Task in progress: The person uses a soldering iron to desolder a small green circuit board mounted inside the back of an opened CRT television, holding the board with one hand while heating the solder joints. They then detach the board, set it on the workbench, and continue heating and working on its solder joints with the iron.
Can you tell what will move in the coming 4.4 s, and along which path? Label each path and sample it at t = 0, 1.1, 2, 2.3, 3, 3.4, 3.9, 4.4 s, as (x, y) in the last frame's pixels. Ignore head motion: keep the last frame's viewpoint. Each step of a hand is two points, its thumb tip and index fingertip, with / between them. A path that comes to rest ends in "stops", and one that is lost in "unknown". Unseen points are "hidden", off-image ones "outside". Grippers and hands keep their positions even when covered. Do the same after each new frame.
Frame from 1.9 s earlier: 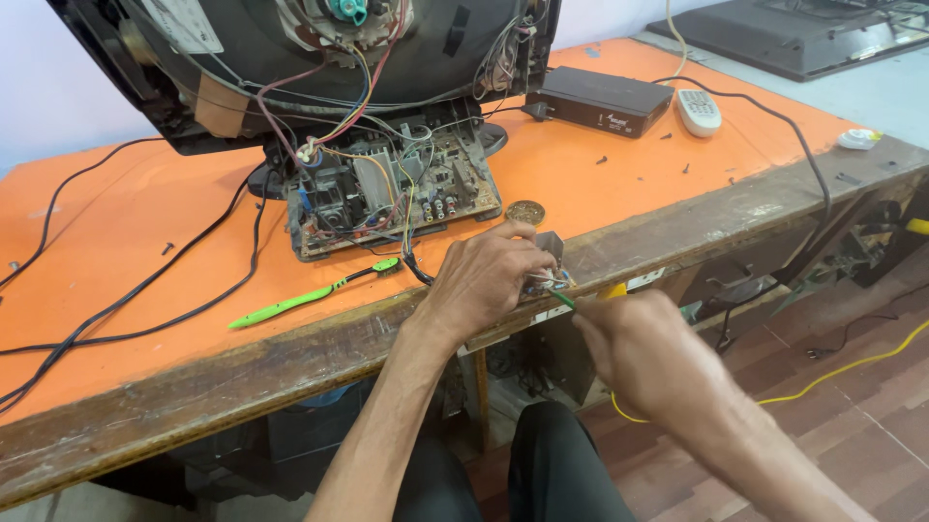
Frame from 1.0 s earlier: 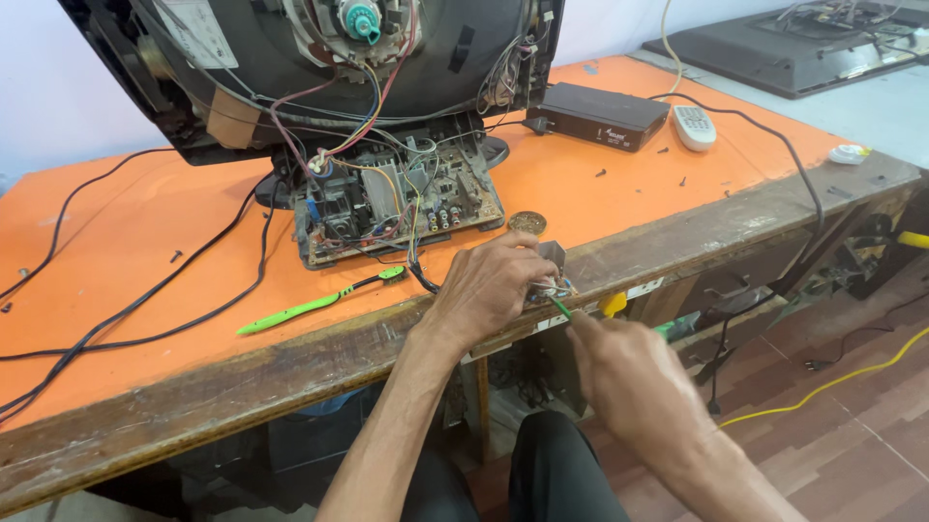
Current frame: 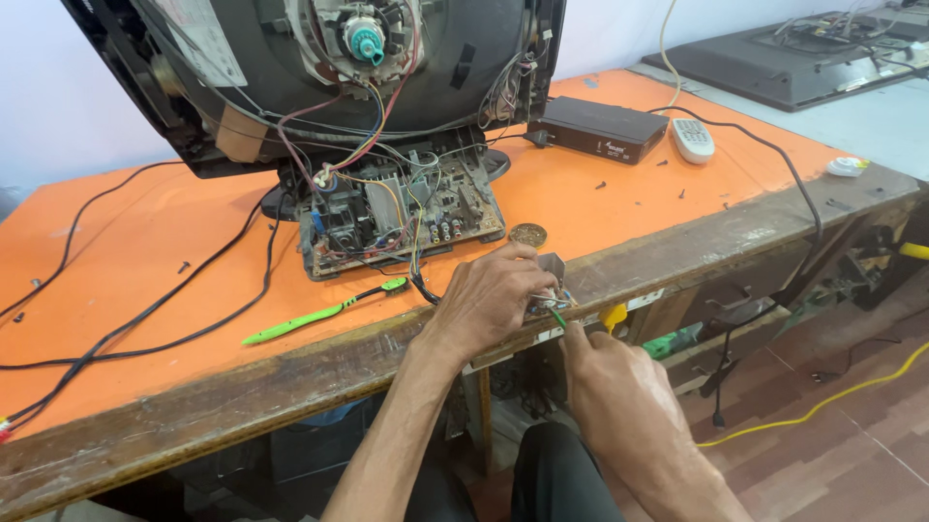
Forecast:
small green circuit board: (547, 287) (544, 294) (533, 302) (535, 287) (534, 285) (528, 286) stops
green screwdriver: (562, 322) (586, 350) (626, 254) (595, 234) (625, 240) stops
left hand: (530, 296)/(547, 285) (547, 333)/(546, 285) (524, 348)/(537, 300) (529, 311)/(536, 255) (542, 332)/(532, 241) (520, 333)/(516, 250) (528, 325)/(520, 250) (528, 321)/(517, 250)
right hand: (576, 357)/(579, 345) (592, 360)/(591, 337) (631, 268)/(625, 247) (604, 242)/(593, 222) (566, 262)/(540, 258) (553, 256)/(528, 262) (547, 252)/(528, 247) (546, 250)/(529, 248)

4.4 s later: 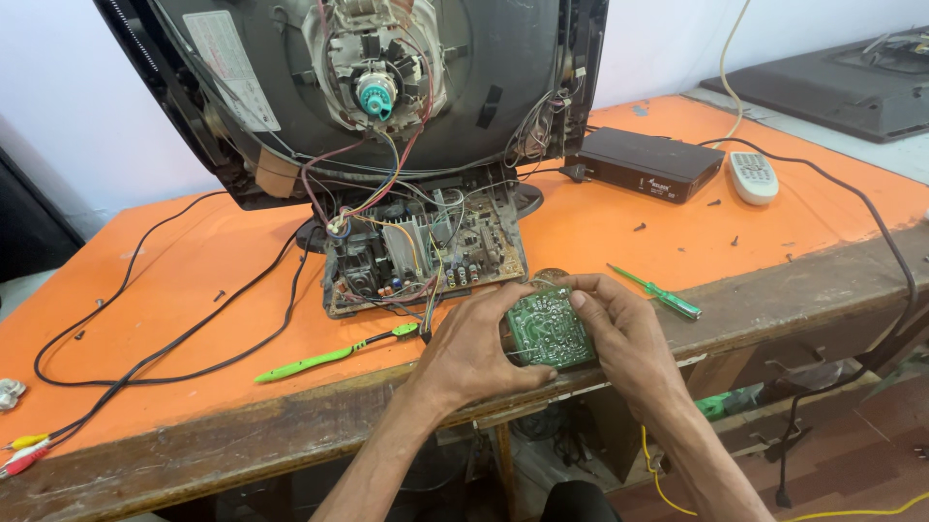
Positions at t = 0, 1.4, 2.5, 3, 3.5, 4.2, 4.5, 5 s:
small green circuit board: (550, 328) (558, 295) hidden (527, 322) (521, 292) (512, 280) stops
yellow-handled soldering iron: outside outside outside outside (862, 368) (587, 407) stops
left hand: (546, 375)/(539, 296) (545, 311)/(556, 297) (494, 334)/(485, 338) (520, 310)/(519, 328) (496, 262)/(525, 263) (483, 256)/(506, 246) stops
right hand: (573, 296)/(556, 291) (587, 306)/(575, 300) outside unknown

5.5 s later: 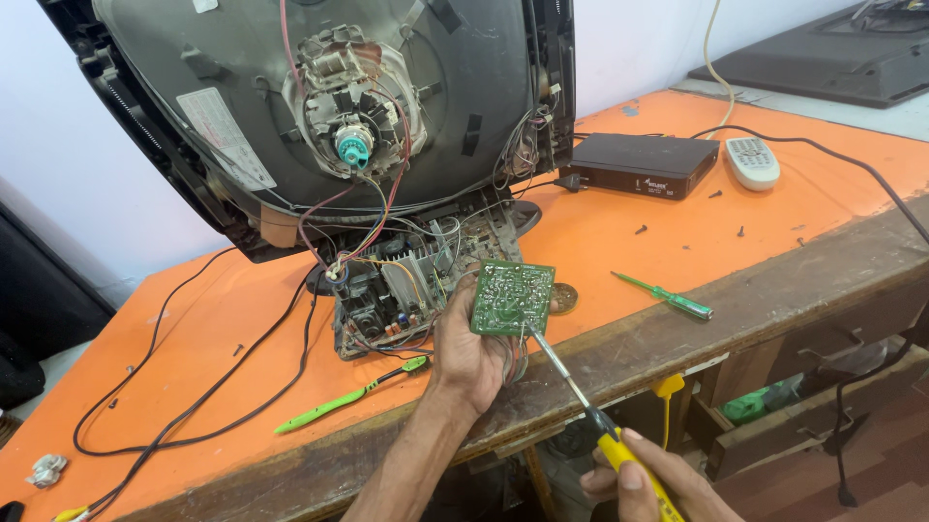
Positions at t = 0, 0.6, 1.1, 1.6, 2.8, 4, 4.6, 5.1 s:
yellow-handled soldering iron: (599, 422) (581, 431) (592, 430) (602, 419) (611, 401) stops
left hand: (482, 283)/(503, 270) (482, 281)/(504, 267) (478, 276)/(500, 267) (477, 274)/(506, 273) (483, 272)/(520, 274) (490, 283)/(537, 282) stops
right hand: (634, 468)/(633, 438) (620, 476)/(617, 447) (639, 466)/(635, 442) (648, 463)/(640, 436) (655, 443)/(650, 416) (651, 440)/(648, 416) (656, 444)/(650, 420) (658, 443)/(651, 421)

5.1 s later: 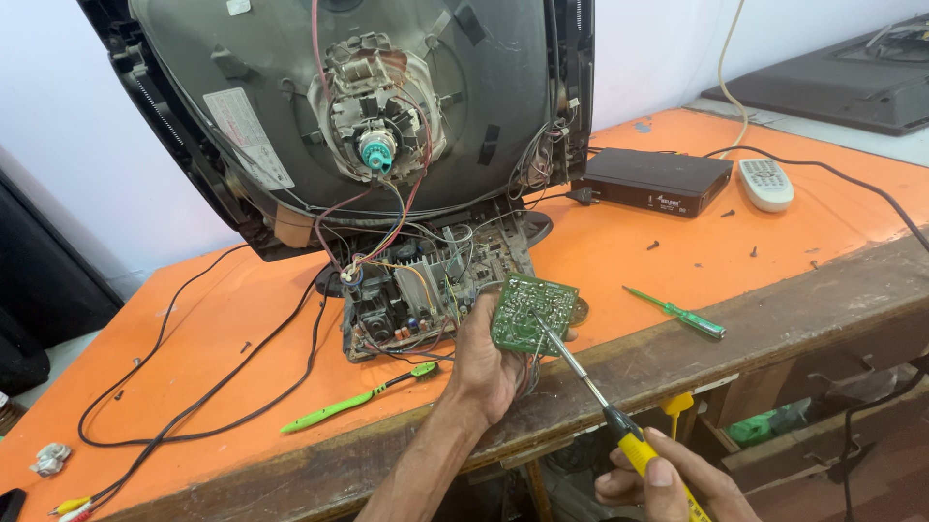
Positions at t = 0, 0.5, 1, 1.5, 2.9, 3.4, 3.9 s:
yellow-handled soldering iron: (617, 421) (615, 421) (613, 420) (614, 414) (617, 416) (702, 443) (665, 442)
right hand: (664, 461)/(656, 438) (654, 462)/(648, 437) (653, 460)/(646, 439) (654, 452)/(648, 431) (661, 449)/(655, 430) (731, 465)/(712, 442) (697, 481)/(681, 449)

